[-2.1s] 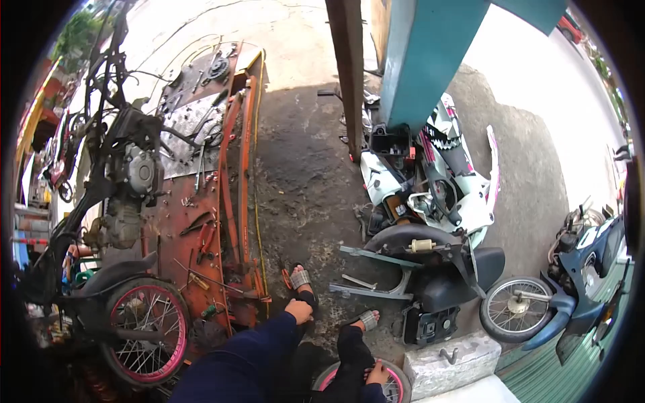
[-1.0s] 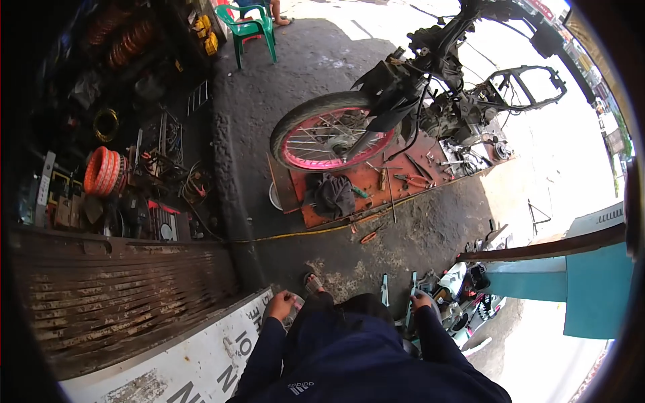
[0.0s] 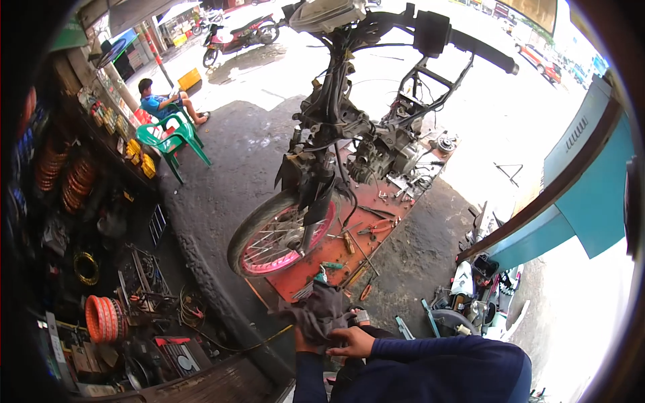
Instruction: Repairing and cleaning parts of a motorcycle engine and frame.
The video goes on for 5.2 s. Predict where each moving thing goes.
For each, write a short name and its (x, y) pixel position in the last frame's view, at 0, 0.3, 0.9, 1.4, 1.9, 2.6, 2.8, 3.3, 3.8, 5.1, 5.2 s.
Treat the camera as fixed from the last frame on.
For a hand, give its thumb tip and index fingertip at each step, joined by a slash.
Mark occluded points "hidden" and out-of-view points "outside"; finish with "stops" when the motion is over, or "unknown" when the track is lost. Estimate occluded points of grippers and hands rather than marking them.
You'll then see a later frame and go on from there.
dark grey cloth rag: (317, 314) (372, 367) (422, 344) (527, 171) (540, 106) (487, 56) (475, 52) (442, 54) (442, 53) (457, 37) (459, 34)
left hand: (320, 329)/(314, 320) (316, 308)/(322, 300) (345, 316)/(341, 298) (428, 207)/(426, 199) (499, 189)/(499, 182) (407, 89)/(401, 78) stops
right hand: (330, 350)/(331, 326) (336, 341)/(342, 318) (357, 332)/(358, 306) (448, 278)/(450, 267) (489, 205)/(482, 200) (477, 127)/(481, 119) (461, 119)/(453, 117) (412, 98)/(409, 98) (408, 94)/(406, 94) (436, 104)/(431, 105) (442, 103)/(436, 103)

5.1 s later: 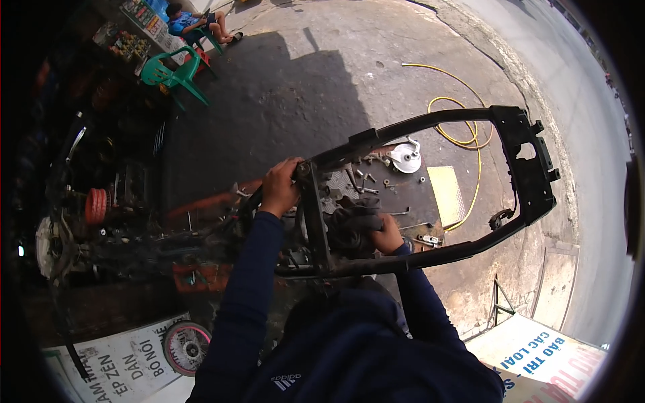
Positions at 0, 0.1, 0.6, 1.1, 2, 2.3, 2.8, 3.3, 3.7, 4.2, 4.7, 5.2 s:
dark grey cloth rag: (353, 224) (359, 230) (368, 219) (380, 223) (437, 154) (458, 139) (494, 266) (502, 201) (561, 199) (385, 215) (452, 293) (480, 279)
left hand: (306, 174)/(303, 163) (302, 174)/(302, 162) (303, 176)/(304, 164) (304, 176)/(305, 163) (306, 174)/(307, 162) (307, 174)/(299, 163) (301, 172)/(301, 162) (306, 167)/(305, 156) (313, 178)/(310, 159) (307, 176)/(308, 160) (415, 238)/(401, 208) (511, 235)/(504, 164)
right hand: (363, 225)/(358, 218) (377, 230)/(369, 221) (369, 222)/(369, 212) (390, 222)/(392, 211) (395, 168)/(401, 154) (417, 143)/(429, 129) (516, 245)/(511, 235) (539, 201)/(543, 184) (518, 198)/(526, 185) (396, 272)/(407, 257) (445, 283)/(433, 282) (505, 247)/(497, 258)

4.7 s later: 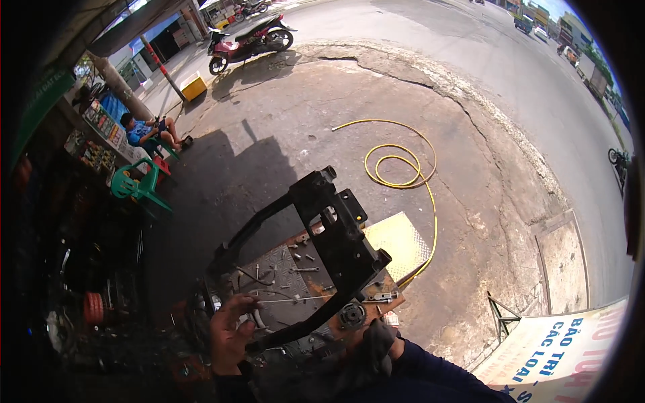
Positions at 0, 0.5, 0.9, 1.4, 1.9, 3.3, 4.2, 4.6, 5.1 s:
dark grey cloth rag: (371, 353) (421, 325) (330, 242) (353, 244) (338, 249) (326, 383) (211, 356) (224, 353) (212, 368)
left hand: (253, 322)/(250, 298) (369, 297)/(312, 238) (365, 310)/(297, 255) (359, 303)/(300, 246) (367, 290)/(317, 234) (299, 384)/(302, 375) (230, 352)/(219, 350) (248, 360)/(238, 354) (208, 363)/(210, 353)
right hand: (357, 346)/(347, 347) (448, 280)/(439, 296) (337, 267)/(331, 237) (344, 243)/(339, 226) (327, 244)/(323, 232) (330, 357)/(324, 351) (221, 369)/(201, 357) (231, 347)/(222, 326) (230, 347)/(224, 328)

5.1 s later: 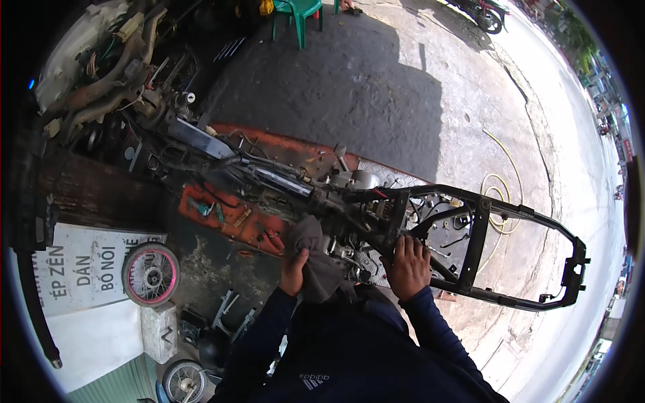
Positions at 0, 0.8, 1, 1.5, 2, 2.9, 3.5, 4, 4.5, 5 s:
dark grey cloth rag: (316, 260) (280, 215) (281, 198) (152, 181) (173, 161) (184, 182) (237, 274) (252, 211) (246, 176) (317, 211)
left hand: (326, 254)/(323, 238) (290, 209)/(284, 198) (329, 198)/(317, 187) (169, 141)/(162, 135) (213, 148)/(195, 141) (210, 180)/(210, 184) (195, 247)/(212, 228) (237, 234)/(248, 219) (251, 189)/(218, 179) (322, 245)/(309, 222)
right hand: (387, 259)/(403, 237) (387, 256)/(404, 234) (389, 255)/(403, 233) (388, 254)/(402, 233) (388, 253)/(402, 232) (385, 254)/(399, 234) (261, 273)/(271, 275) (201, 144)/(194, 107) (272, 176)/(264, 149) (328, 228)/(324, 214)

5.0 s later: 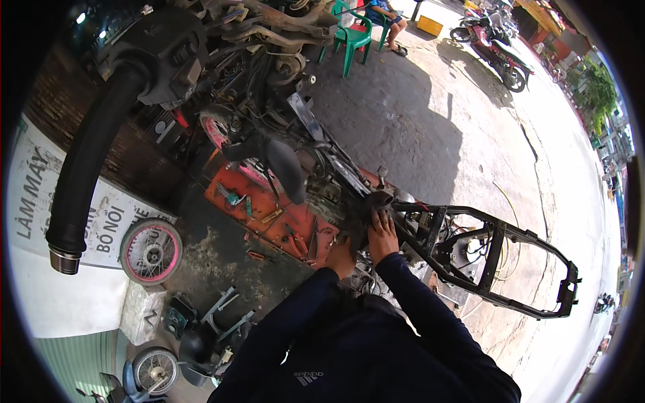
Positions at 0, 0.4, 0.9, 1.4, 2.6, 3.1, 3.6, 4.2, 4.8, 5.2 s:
dark grey cloth rag: (363, 219) (348, 231) (351, 264) (392, 301) (369, 281) (355, 282) (363, 277) (403, 253) stops
left hand: (358, 251)/(351, 228) (352, 252)/(347, 238) (349, 266)/(335, 256) (373, 292)/(379, 290) (371, 283)/(376, 278) (354, 279)/(358, 275) (351, 269)/(355, 265) (417, 221)/(425, 198) (418, 226)/(427, 202) unknown
right hand: (372, 233)/(370, 221) (367, 252)/(368, 242) (364, 285)/(363, 280) (404, 284)/(400, 282) (382, 266)/(394, 253) (375, 260)/(395, 251) (374, 280)/(396, 274) (387, 240)/(408, 239) (408, 263)/(417, 261) (401, 257)/(405, 259)

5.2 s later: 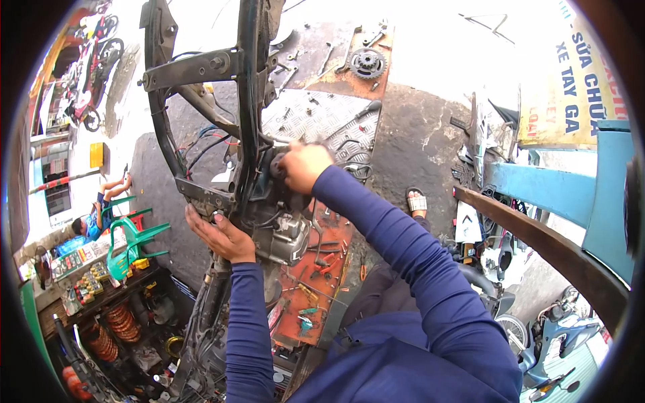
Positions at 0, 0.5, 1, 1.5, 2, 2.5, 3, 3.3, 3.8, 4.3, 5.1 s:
dark grey cloth rag: (285, 176) (317, 153) (312, 151) (303, 141) (284, 135) (278, 140) (278, 158) (289, 144) (273, 146) (327, 122) (301, 151)
right hand: (288, 178)/(290, 169) (310, 147)/(310, 137) (321, 163)/(315, 143) (311, 168)/(299, 144) (301, 175)/(279, 156) (268, 143)/(272, 138) (275, 154)/(270, 142) (296, 136)/(295, 127) (274, 148)/(277, 135) (307, 121)/(314, 113) (291, 139)/(293, 140)

